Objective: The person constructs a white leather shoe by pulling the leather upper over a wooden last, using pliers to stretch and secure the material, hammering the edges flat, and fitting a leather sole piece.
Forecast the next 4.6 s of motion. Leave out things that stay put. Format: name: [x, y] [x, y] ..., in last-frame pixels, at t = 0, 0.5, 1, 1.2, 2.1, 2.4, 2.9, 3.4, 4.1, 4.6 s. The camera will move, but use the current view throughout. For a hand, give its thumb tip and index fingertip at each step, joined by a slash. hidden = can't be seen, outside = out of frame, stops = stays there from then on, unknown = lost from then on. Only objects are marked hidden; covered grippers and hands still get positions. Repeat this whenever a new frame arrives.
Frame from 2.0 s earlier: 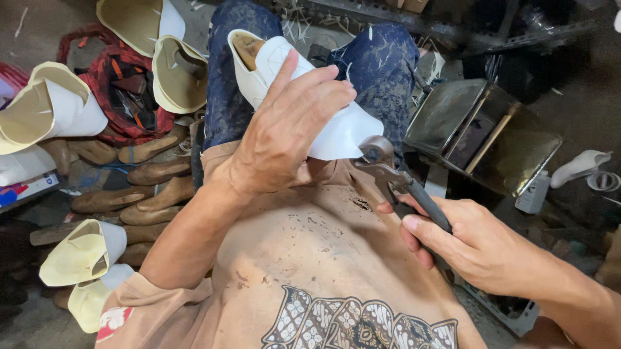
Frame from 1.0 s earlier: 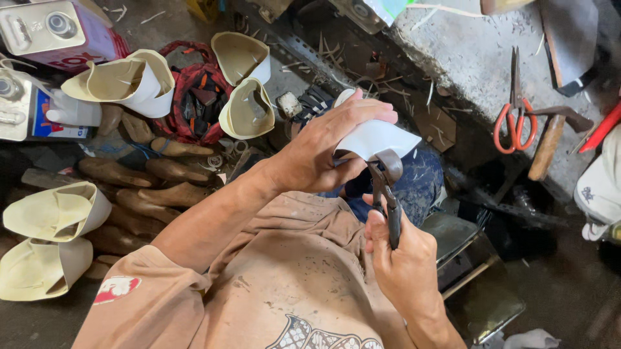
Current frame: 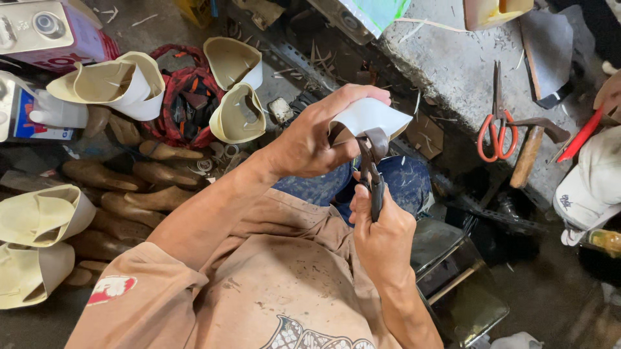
white leather shoe on wooden last: [367, 118] [368, 151] [368, 153] [366, 153] [364, 201] [423, 181] [374, 200] [377, 191] [370, 199] [371, 199]
metal lasting pliers: [372, 170] [367, 207] [369, 205] [358, 226] [367, 261] [369, 272] stops
wooden-handled hammer: [530, 148] [530, 148] [530, 148] [530, 148] [559, 159] [569, 163] [446, 205] [432, 196] [381, 265] [381, 265]
left hand: [357, 146]/[383, 102] [362, 177]/[387, 127] [379, 174]/[392, 145] [378, 175]/[386, 144] [360, 266]/[375, 245] [427, 198]/[425, 135] [397, 167]/[404, 160] [393, 139]/[400, 151] [391, 168]/[392, 160] [391, 168]/[394, 160]
right hand: [364, 197]/[359, 180] [360, 229]/[355, 245] [358, 226]/[340, 215] [357, 255]/[356, 242] [532, 151]/[532, 152] [560, 178]/[547, 180] [428, 208]/[428, 215] [413, 203]/[416, 217] [538, 164]/[538, 161] [525, 90]/[522, 88]

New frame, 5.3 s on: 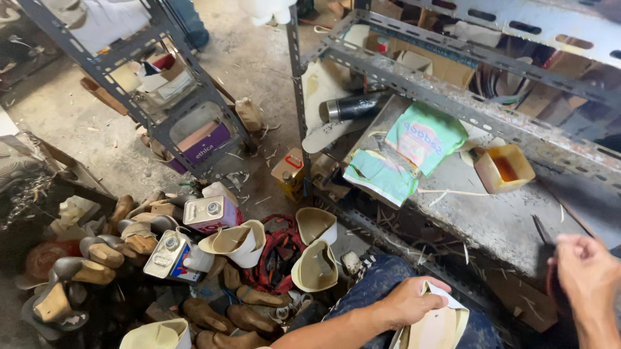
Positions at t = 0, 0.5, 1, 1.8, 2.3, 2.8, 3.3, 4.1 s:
white leather shoe on wooden last: [435, 322] outside outside [426, 347] outside [427, 348] outside [408, 315]
wooden-handled hammer: outside outside outside outside outside [517, 347] [559, 335] hidden
left hand: [447, 307]/[452, 300] outside/[462, 311] [449, 344]/[461, 306] [444, 341]/[455, 305] [444, 339]/[456, 308] [443, 342]/[453, 309] [445, 339]/[451, 313] [369, 307]/[363, 287]
right hand: [565, 243]/[561, 251] [469, 327]/[466, 331] [462, 323]/[461, 329] outside outside [491, 345]/[495, 344] [536, 333]/[552, 338] [605, 317]/[617, 316]

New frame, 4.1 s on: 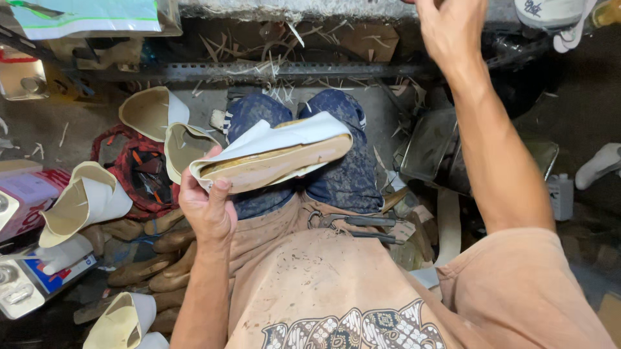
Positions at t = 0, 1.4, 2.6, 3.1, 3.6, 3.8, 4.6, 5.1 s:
white leather shoe on wooden last: [272, 155] [322, 196] [298, 133] [282, 164] [282, 178] [283, 177] [286, 175] [277, 141]
metal lasting pliers: [351, 224] [391, 258] [338, 198] [318, 221] [322, 229] [323, 231] [324, 231] [304, 183]
left hand: [228, 184]/[212, 165] [332, 218]/[343, 176] [301, 175]/[292, 123] [271, 210]/[257, 186] [264, 225]/[264, 198] [261, 222]/[264, 198] [264, 220]/[267, 197] [267, 175]/[250, 151]
right hand: [428, 17]/[438, 8] [399, 291]/[384, 283] [340, 223]/[330, 219] [327, 247]/[323, 231] [331, 260]/[336, 258] [331, 261]/[334, 259] [332, 260]/[337, 259] [316, 211]/[310, 204]

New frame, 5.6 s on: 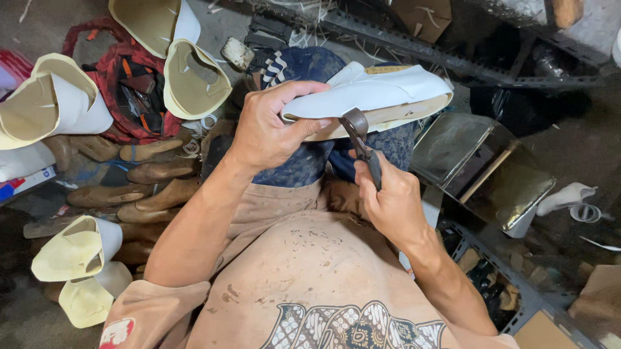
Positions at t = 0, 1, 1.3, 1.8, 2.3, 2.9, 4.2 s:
white leather shoe on wooden last: [367, 98] [363, 113] [365, 117] [373, 118] [365, 122] [410, 117] [344, 134]
metal lasting pliers: [363, 145] [357, 161] [354, 166] [347, 179] [370, 154] [403, 174] [400, 176]
left hand: [332, 127]/[328, 97] [331, 146]/[325, 112] [316, 167]/[330, 118] [343, 140]/[337, 104] [325, 139]/[333, 106] [392, 138]/[398, 97] [364, 153]/[383, 113]
right hand: [363, 170]/[353, 174] [357, 182]/[351, 186] [358, 181]/[350, 181] [353, 204]/[353, 210] [368, 183]/[376, 161] [386, 202]/[392, 176] [398, 208]/[403, 191]

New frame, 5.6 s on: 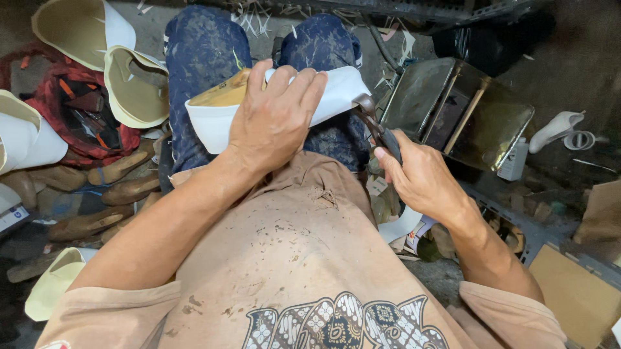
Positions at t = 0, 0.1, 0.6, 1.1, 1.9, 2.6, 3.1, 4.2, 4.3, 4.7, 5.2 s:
white leather shoe on wooden last: [281, 105] [280, 94] [271, 78] [272, 85] [273, 94] [285, 66] [286, 59] [293, 61] [294, 61] [283, 88] [277, 84]
metal lasting pliers: [377, 128] [377, 116] [368, 89] [347, 120] [353, 119] [349, 93] [347, 85] [347, 82] [346, 83] [341, 121] [342, 117]
left hand: [309, 99]/[321, 77] [306, 112]/[321, 71] [306, 104]/[305, 52] [307, 104]/[309, 64] [303, 116]/[314, 72] [323, 85]/[319, 48] [316, 78]/[320, 36] [319, 73]/[323, 34] [317, 75]/[324, 37] [312, 117]/[323, 64] [324, 85]/[318, 67]
right hand: [382, 156]/[387, 162] [379, 147]/[381, 147] [371, 120]/[372, 122] [354, 150]/[350, 134] [357, 154]/[362, 162] [356, 128]/[355, 135] [353, 115]/[352, 125] [347, 107]/[353, 120] [347, 109]/[349, 115] [346, 138]/[354, 139] [347, 147]/[344, 143]

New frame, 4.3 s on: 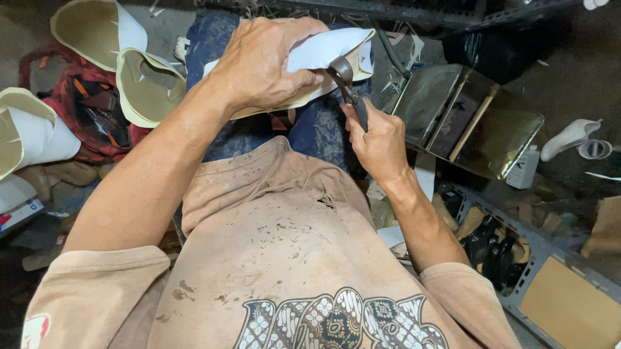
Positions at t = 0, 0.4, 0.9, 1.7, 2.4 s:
white leather shoe on wooden last: [296, 70] [286, 95] [280, 91] [282, 89] [294, 122]
metal lasting pliers: [348, 91] [344, 128] [344, 124] [347, 106] [402, 116]
left hand: [318, 84]/[326, 46] [313, 124]/[325, 73] [326, 93]/[320, 75] [310, 96]/[317, 71] [322, 166]/[314, 119]
right hand: [349, 116]/[351, 122] [348, 144]/[356, 145] [347, 154]/[345, 149] [341, 137]/[353, 100] [379, 138]/[379, 124]

